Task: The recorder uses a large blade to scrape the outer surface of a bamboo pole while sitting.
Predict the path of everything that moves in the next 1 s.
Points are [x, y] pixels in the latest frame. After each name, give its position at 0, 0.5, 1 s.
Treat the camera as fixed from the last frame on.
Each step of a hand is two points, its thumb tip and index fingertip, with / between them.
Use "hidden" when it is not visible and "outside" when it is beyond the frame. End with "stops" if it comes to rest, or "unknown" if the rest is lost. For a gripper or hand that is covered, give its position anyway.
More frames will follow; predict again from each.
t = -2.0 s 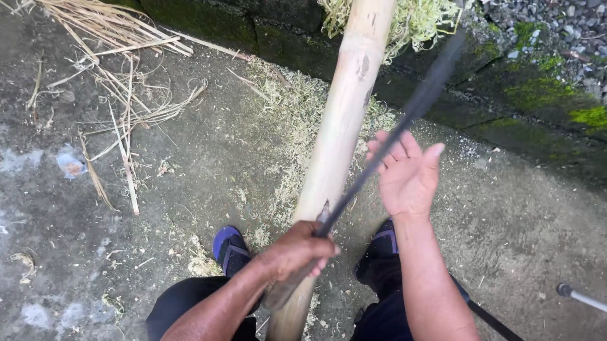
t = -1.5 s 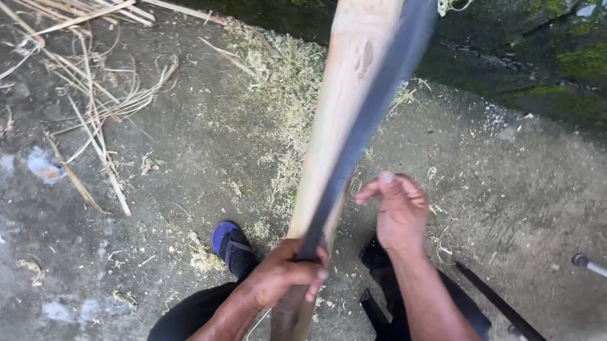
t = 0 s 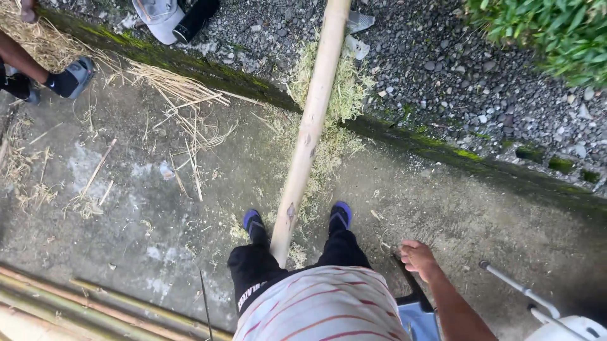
right hand: [402, 246]/[401, 243] [403, 249]/[404, 247] [361, 258]/[360, 254]

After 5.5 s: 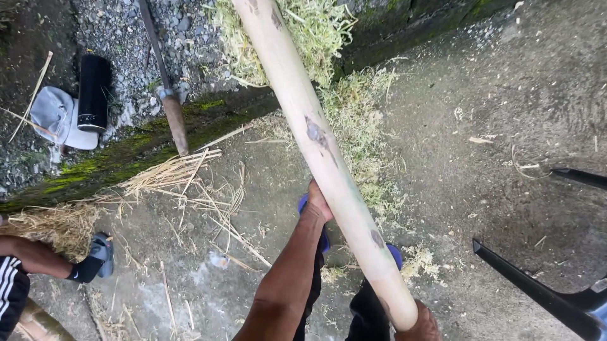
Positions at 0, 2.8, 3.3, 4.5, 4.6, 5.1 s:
machete with wooden handle: [163, 74] hidden [207, 164] [336, 165] [333, 162] [233, 109]
thick scraped bamboo pole: [321, 152] [283, 140] stops
left hand: [324, 169]/[344, 169] [147, 134]/[151, 142] [252, 215]/[248, 210] [339, 208]/[339, 211] [334, 196]/[338, 205] [233, 125]/[233, 137]
right hand: [399, 327]/[412, 297] [342, 205]/[339, 189] [317, 201]/[322, 174] [338, 150]/[331, 150] [335, 151]/[327, 151] [332, 165]/[328, 160]

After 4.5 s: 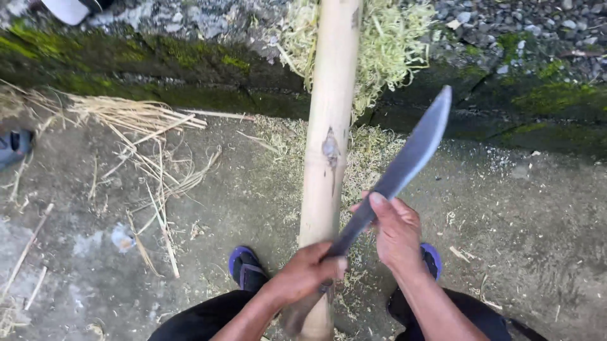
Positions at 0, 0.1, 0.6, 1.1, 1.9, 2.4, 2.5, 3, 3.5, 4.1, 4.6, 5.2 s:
machete with wooden handle: [365, 214] [365, 209] [288, 88] [277, 97] [264, 137] [275, 146] [271, 179] [280, 173] [301, 160] [286, 188] [144, 219] [288, 215]
thick scraped bamboo pole: [327, 142] [327, 142] [327, 142] [327, 142] [334, 188] [329, 191] [328, 190] [329, 192] [331, 204] [328, 211] [300, 203] [323, 167]
left hand: [342, 264]/[338, 268] [343, 247]/[340, 260] [276, 109]/[263, 122] [263, 120]/[242, 130] [289, 137]/[249, 143] [286, 159]/[257, 160] [288, 177]/[262, 175] [307, 175]/[280, 176] [320, 177]/[310, 165] [273, 216]/[266, 221] [134, 213]/[160, 225] [279, 209]/[275, 191]
right hand: [379, 199]/[367, 195] [376, 197]/[362, 193] [362, 211]/[355, 203] [348, 224]/[343, 215] [345, 245]/[345, 242] [340, 261]/[343, 252] [341, 260]/[345, 251] [340, 258]/[347, 250] [337, 261]/[347, 259] [392, 238]/[388, 233] [303, 212]/[335, 186] [336, 130]/[358, 124]

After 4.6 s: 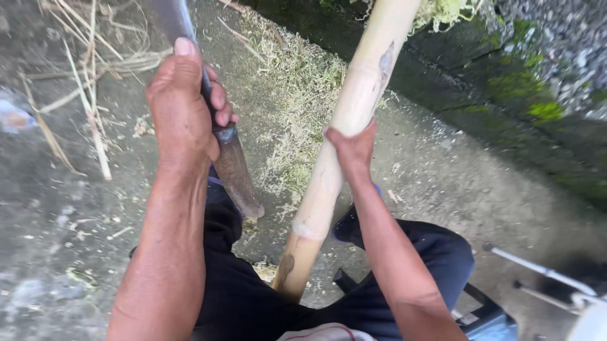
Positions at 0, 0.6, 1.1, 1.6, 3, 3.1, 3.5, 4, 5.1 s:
machete with wooden handle: [192, 62] [326, 125] [345, 123] [353, 114] [365, 129] [358, 112] [342, 115] [250, 55] [259, 96]
thick scraped bamboo pole: [353, 114] [360, 86] [366, 73] [371, 62] [380, 45] [378, 45] [380, 53] [364, 88] [353, 125]
left hand: [182, 45]/[211, 79] [325, 114]/[310, 94] [343, 114]/[341, 101] [349, 103]/[349, 88] [363, 116]/[345, 99] [354, 102]/[340, 86] [343, 101]/[338, 78] [254, 46]/[251, 23] [257, 61]/[264, 71]
right hand: [329, 127]/[364, 110] [389, 51]/[398, 54] [392, 51]/[400, 54] [396, 50]/[397, 53] [402, 48]/[400, 47] [402, 51]/[400, 48] [387, 52]/[395, 52] [341, 113]/[374, 98] [352, 103]/[384, 84]

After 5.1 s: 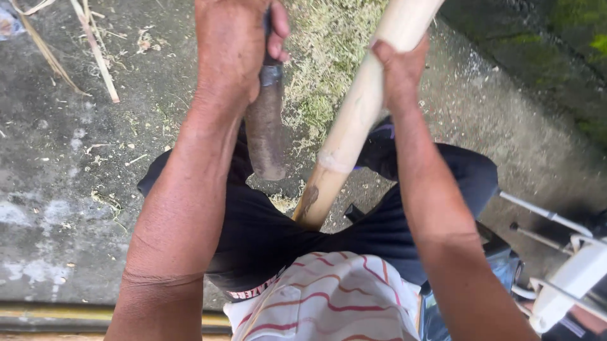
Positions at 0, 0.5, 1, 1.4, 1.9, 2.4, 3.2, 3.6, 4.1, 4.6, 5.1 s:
machete with wooden handle: [268, 38] outside outside outside outside outside outside outside outside outside outside
thick scraped bamboo pole: [375, 81] [378, 71] [403, 23] [407, 22] [415, 19] [419, 17] [390, 40] [391, 36] [393, 37] [383, 46] [390, 45]
left hand: outside/[277, 2] outside outside outside [358, 12]/[360, 7] [357, 5]/outside [358, 18]/[357, 32] [358, 26]/[343, 49] outside outside outside
right hand: [375, 51]/[415, 29] [331, 147]/[354, 126] outside outside [433, 27]/[403, 4] [389, 33]/[422, 22] [378, 36]/outside [381, 47]/outside [377, 72]/[389, 64] [374, 70]/[392, 59] [378, 70]/[379, 91]

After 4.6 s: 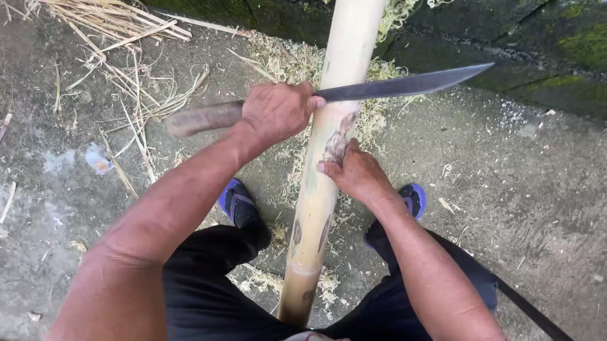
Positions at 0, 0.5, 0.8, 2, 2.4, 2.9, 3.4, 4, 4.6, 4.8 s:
machete with wooden handle: [337, 95] [341, 92] [337, 86] [339, 85] [340, 73] [329, 58] [325, 65] [342, 91] [326, 84] [322, 75]
left hand: [323, 91]/[300, 94] [331, 88]/[308, 93] [332, 89]/[308, 91] [321, 80]/[301, 84] [325, 81]/[306, 86] [319, 79]/[304, 91] [320, 84]/[302, 99] [323, 91]/[305, 98] [329, 73]/[301, 75] [329, 64]/[299, 66]
right hand: [321, 165]/[348, 148] [319, 167]/[336, 181] [318, 176]/[337, 184] [322, 186]/[336, 193] [318, 191]/[338, 196] stops

